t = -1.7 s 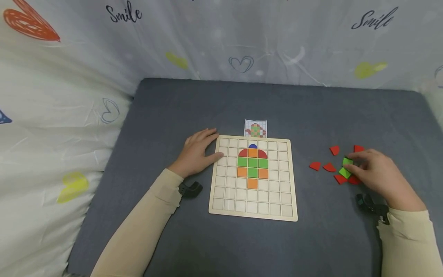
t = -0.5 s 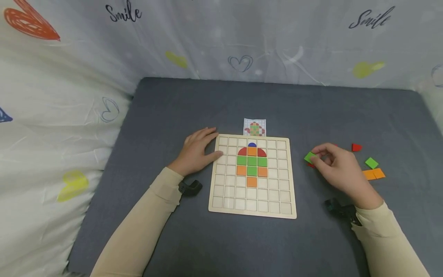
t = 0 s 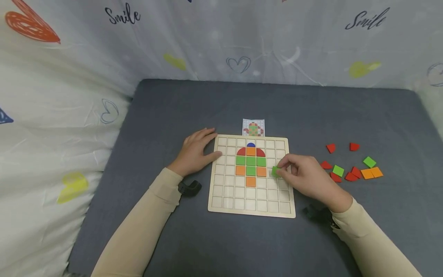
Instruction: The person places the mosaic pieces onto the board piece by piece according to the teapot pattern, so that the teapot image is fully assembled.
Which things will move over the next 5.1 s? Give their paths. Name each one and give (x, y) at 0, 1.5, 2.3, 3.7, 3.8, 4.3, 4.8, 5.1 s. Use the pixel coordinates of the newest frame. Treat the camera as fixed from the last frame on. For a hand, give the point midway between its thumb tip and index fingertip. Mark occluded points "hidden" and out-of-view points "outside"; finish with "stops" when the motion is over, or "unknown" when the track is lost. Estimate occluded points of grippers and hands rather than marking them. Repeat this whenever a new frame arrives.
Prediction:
green square tile: (276, 172) (260, 182) stops
green square tile: (338, 171) (338, 171) hidden (327, 167) (325, 165) (301, 160) (277, 161) (262, 165)
right hand: (275, 173) (260, 184) (321, 164) (327, 169) (326, 167) (303, 165) (279, 165) (264, 168)

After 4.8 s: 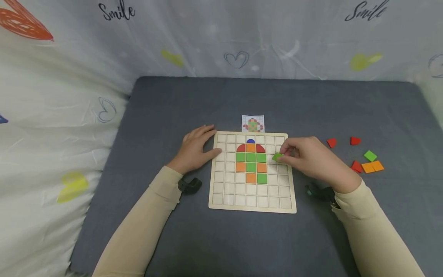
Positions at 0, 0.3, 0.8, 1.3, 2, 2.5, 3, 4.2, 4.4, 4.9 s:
green square tile: (277, 157) (262, 161) (245, 172) (240, 177) stops
right hand: (279, 160) (264, 164) (245, 174) (239, 177) (256, 163) (278, 152) (308, 151) (368, 156) (370, 157) (374, 159)

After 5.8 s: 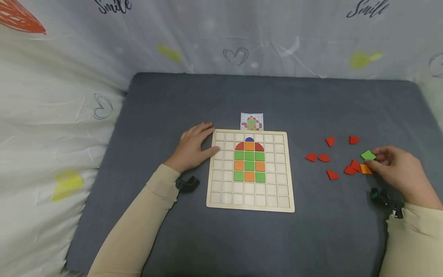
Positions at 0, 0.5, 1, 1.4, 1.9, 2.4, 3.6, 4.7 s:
orange square tile: hidden hidden hidden (376, 165) (367, 160) (325, 158) (260, 186) (260, 189)
right hand: (372, 159) (369, 158) (377, 161) (378, 164) (371, 159) (327, 159) (264, 189) (261, 190)

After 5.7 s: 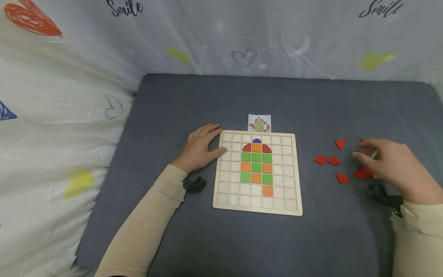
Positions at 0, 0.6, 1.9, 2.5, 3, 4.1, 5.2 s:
green square tile: (374, 155) (376, 158) (289, 173) (259, 183) (254, 189) stops
right hand: (355, 152) (377, 158) (291, 174) (262, 187) (256, 191) (258, 185) (368, 170)

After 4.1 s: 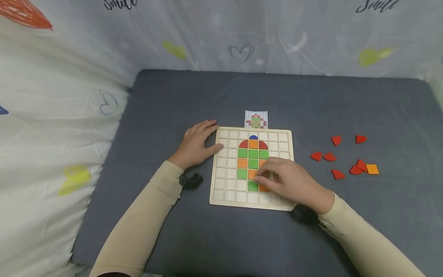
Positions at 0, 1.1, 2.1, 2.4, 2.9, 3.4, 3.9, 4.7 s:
orange square tile: (372, 169) (372, 167) (346, 157) (334, 146) (294, 147) (254, 170) (241, 182) (240, 186)
right hand: (255, 181) (363, 166) (349, 160) (335, 149) (296, 151) (256, 172) (241, 183) (238, 185)

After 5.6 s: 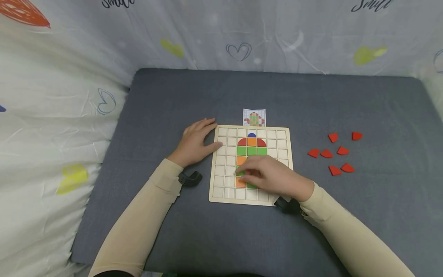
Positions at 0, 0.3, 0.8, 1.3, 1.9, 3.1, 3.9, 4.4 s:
red quarter-circle tile: (314, 153) (314, 153) (314, 153) (314, 153) (308, 152) (271, 153) stops
right hand: (238, 178) (257, 161) (298, 138) (313, 150) (306, 154) (272, 154) (271, 156) (286, 147)

